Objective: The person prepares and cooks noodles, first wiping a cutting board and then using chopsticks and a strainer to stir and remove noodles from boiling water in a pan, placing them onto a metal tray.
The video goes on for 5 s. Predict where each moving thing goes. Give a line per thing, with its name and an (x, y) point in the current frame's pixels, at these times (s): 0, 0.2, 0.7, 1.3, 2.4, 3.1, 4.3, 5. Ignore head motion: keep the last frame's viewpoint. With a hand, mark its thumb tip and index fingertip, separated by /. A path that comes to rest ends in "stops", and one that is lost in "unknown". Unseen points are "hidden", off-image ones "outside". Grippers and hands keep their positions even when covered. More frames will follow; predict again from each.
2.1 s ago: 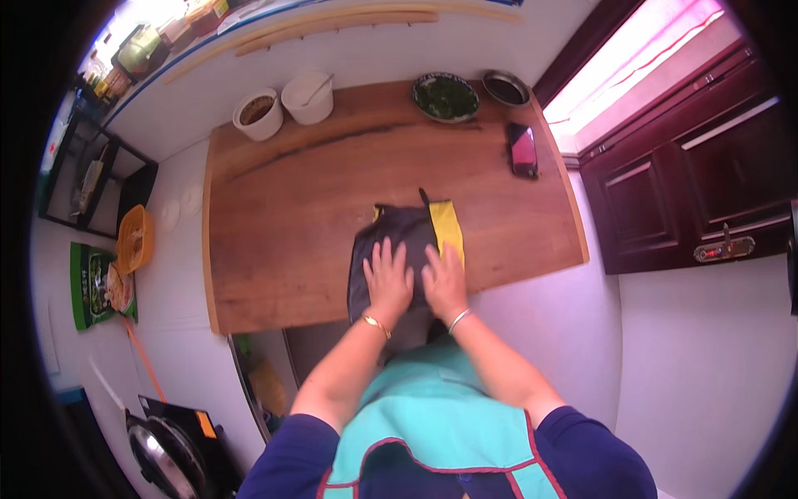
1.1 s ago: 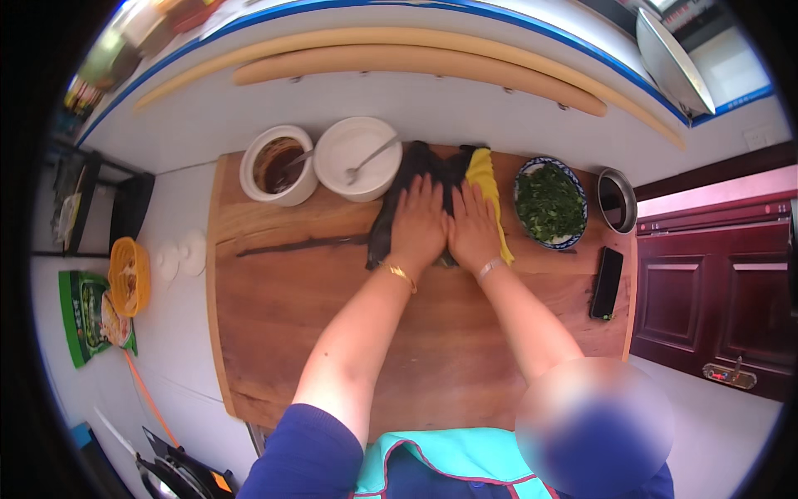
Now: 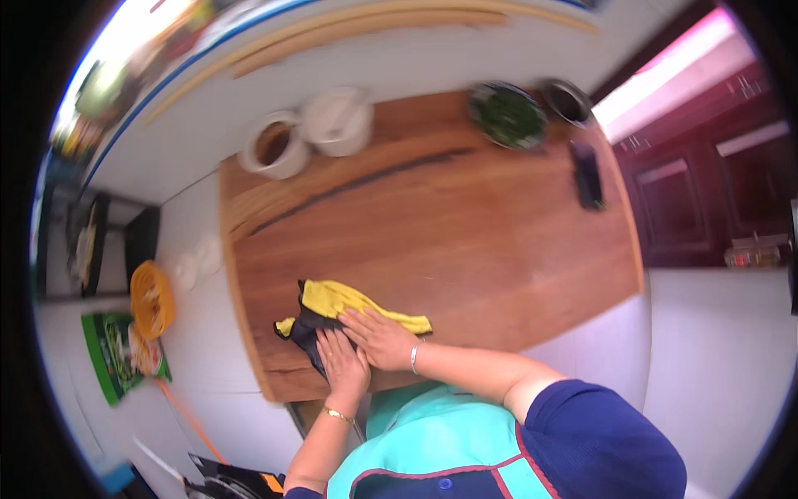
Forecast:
gray and yellow cloth: (330, 318) (451, 246) (581, 277) (367, 218) (354, 158) (261, 225) (248, 206) (285, 221)
white jar of brown sauce: (274, 145) (274, 145) (274, 145) (274, 145) (272, 145) (207, 170) (345, 122) (345, 122)
left hand: (359, 349)/(335, 330) (469, 287)/(457, 258) (569, 313)/(576, 289) (335, 210)/(321, 182) (263, 174)/(259, 167) (202, 204)/(202, 191) (241, 275)/(230, 264) (258, 216)/(262, 204)
right hand: (362, 350)/(346, 326) (475, 287)/(472, 261) (565, 319)/(576, 297) (346, 253)/(346, 221) (339, 158)/(350, 131) (232, 233)/(225, 225) (251, 236)/(242, 211) (289, 205)/(285, 192)

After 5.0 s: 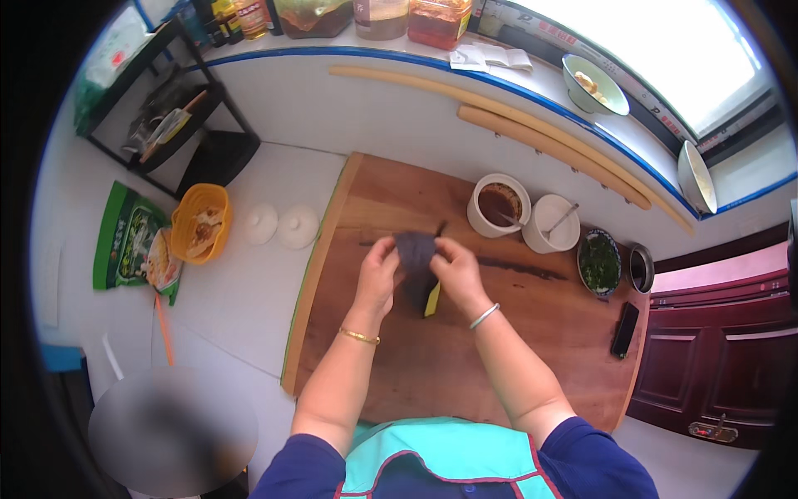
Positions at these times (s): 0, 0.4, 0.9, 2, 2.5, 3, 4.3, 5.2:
gray and yellow cloth: (418, 264) (447, 176) (426, 173) (257, 130) (317, 92) (382, 139) outside outside
left hand: (397, 245)/(401, 234) (425, 182)/(423, 181) (415, 184)/(415, 187) (268, 131)/(269, 130) (308, 109)/(309, 104) (378, 152)/(379, 149) outside/(342, 498) outside
right hand: (430, 254)/(429, 239) (432, 174)/(437, 164) (429, 183)/(433, 174) (272, 139)/(270, 131) (309, 115)/(314, 95) (386, 157)/(388, 145) outside outside

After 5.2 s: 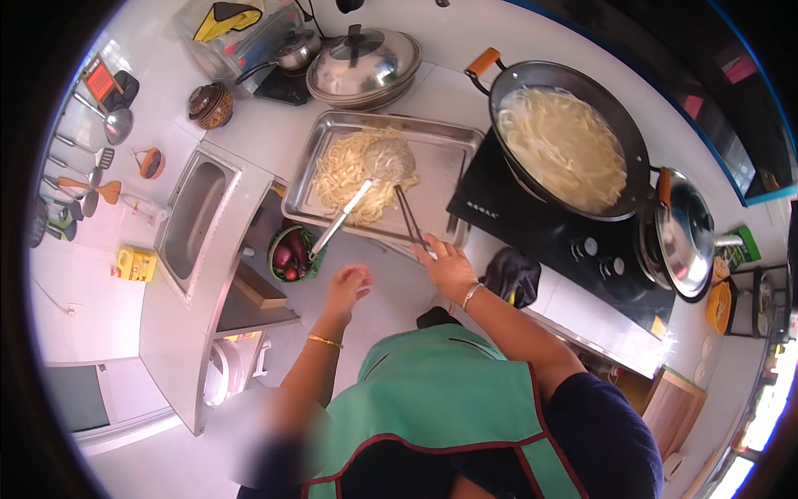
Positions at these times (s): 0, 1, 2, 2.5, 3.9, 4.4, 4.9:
dark chopsticks: (410, 218) (614, 150) (591, 159) (596, 156) (408, 195) (399, 157) (388, 169)
metal wire strainer: (378, 175) (385, 162) (385, 163) (377, 168) (316, 161) (309, 121) (316, 132)
pile of drained noodles: (359, 175) (359, 175) (359, 175) (359, 175) (368, 169) (340, 148) (348, 165)
left hand: (362, 272)/(367, 269) (406, 200)/(414, 202) (373, 191)/(380, 191) (362, 201)/(369, 202) (272, 205)/(283, 214) (239, 192)/(252, 202) (254, 191)/(265, 199)
right hand: (436, 267)/(421, 246) (639, 165)/(633, 163) (590, 153)/(592, 157) (605, 176)/(606, 166) (428, 200)/(417, 197) (421, 153)/(407, 153) (395, 167)/(393, 167)

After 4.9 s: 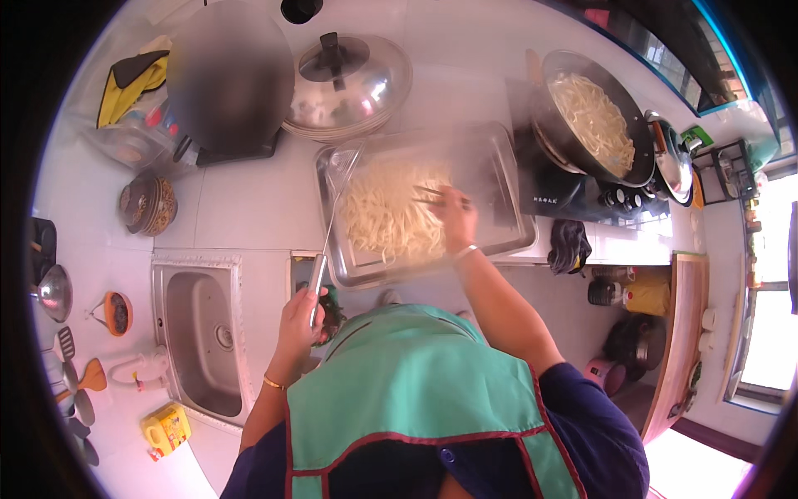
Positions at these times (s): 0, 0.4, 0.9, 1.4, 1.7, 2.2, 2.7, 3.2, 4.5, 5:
gray and yellow cloth: (569, 246) (569, 246) (569, 246) (569, 246) (569, 246) (569, 246) (569, 246) (569, 246) (491, 215) (386, 164)
dark chopsticks: (439, 197) (441, 213) (417, 228) (445, 231) (482, 240) (467, 286) (468, 327) (471, 212) (362, 271) (362, 271)
metal wire strainer: (340, 187) (343, 179) (359, 181) (362, 189) (360, 192) (261, 278) stops
rectangular metal tray: (424, 203) (424, 203) (424, 203) (424, 203) (420, 205) (411, 220) (405, 269) (393, 223) (329, 279) (307, 267)
pile of drained noodles: (393, 210) (390, 207) (390, 207) (287, 288) stops
left hand: (310, 294)/(325, 295) (315, 292)/(330, 293) (323, 290)/(336, 291) (335, 280)/(342, 283) (342, 279)/(332, 275) (305, 226)/(304, 229) (286, 280)/(285, 280) (278, 241)/(275, 243) (264, 351)/(273, 356) (250, 349)/(257, 359)
right hand: (450, 193)/(441, 192) (454, 206)/(447, 204) (431, 228)/(422, 226) (471, 225)/(461, 223) (529, 237)/(520, 236) (517, 263)/(514, 258) (513, 307)/(509, 299) (502, 252)/(500, 248) (470, 224)/(483, 201) (383, 182)/(378, 163)

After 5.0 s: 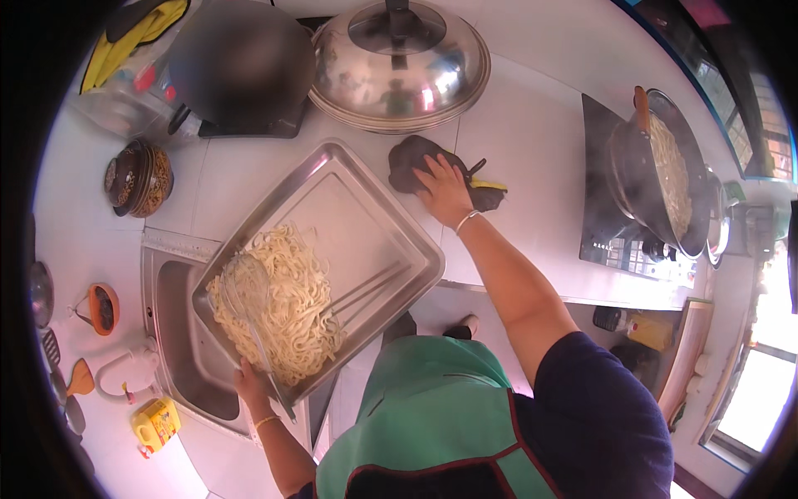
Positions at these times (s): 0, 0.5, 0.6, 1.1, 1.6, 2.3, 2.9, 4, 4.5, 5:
gray and yellow cloth: (436, 172) (480, 287) (479, 308) (541, 316) (568, 328) (608, 283) stops
dark chopsticks: (367, 289) (367, 289) (367, 289) (367, 289) (367, 289) (448, 269) (502, 255) (506, 271) (537, 274) (608, 349)
rectangular metal tray: (318, 272) (331, 269) (354, 272) (461, 231) (481, 231) stops
left hand: (243, 358)/(251, 368) (250, 355)/(255, 360) (263, 345)/(263, 353) (337, 255)/(324, 253) (353, 234)/(340, 226) (547, 337)/(565, 304) (415, 356)/(420, 339) (529, 331)/(530, 327) (597, 329)/(599, 325) (648, 371)/(646, 375)
right hand: (426, 191)/(423, 168) (489, 283)/(484, 258) (493, 291)/(481, 282) (554, 309)/(542, 299) (586, 322)/(574, 308) (536, 335)/(517, 311) (531, 273)/(534, 254) (559, 334)/(557, 322) (602, 370)/(603, 355) (657, 389)/(651, 389)

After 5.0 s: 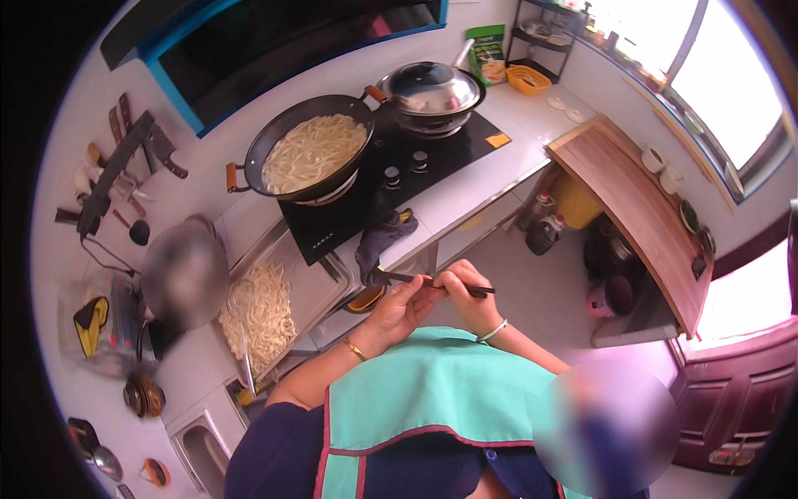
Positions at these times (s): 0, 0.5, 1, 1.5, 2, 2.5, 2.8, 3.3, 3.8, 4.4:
dark chopsticks: (436, 283) (405, 217) (400, 85) (414, 103) (430, 127) (450, 157) (448, 218) (458, 277) (397, 292) (365, 264)
left hand: (415, 278)/(425, 281) (288, 251)/(297, 249) (220, 195)/(225, 198) (236, 184)/(235, 196) (233, 187)/(233, 197) (207, 249)/(211, 246) (250, 244)/(252, 236) (350, 318)/(350, 312) (309, 335)/(310, 327) (291, 337)/(291, 331)
right hand: (442, 280)/(437, 286) (407, 194)/(406, 206) (399, 92)/(403, 94) (377, 101)/(391, 100) (374, 103)/(387, 100) (426, 148)/(426, 162) (464, 202)/(465, 221) (487, 258)/(475, 264) (426, 274)/(415, 282) (390, 240)/(381, 248)

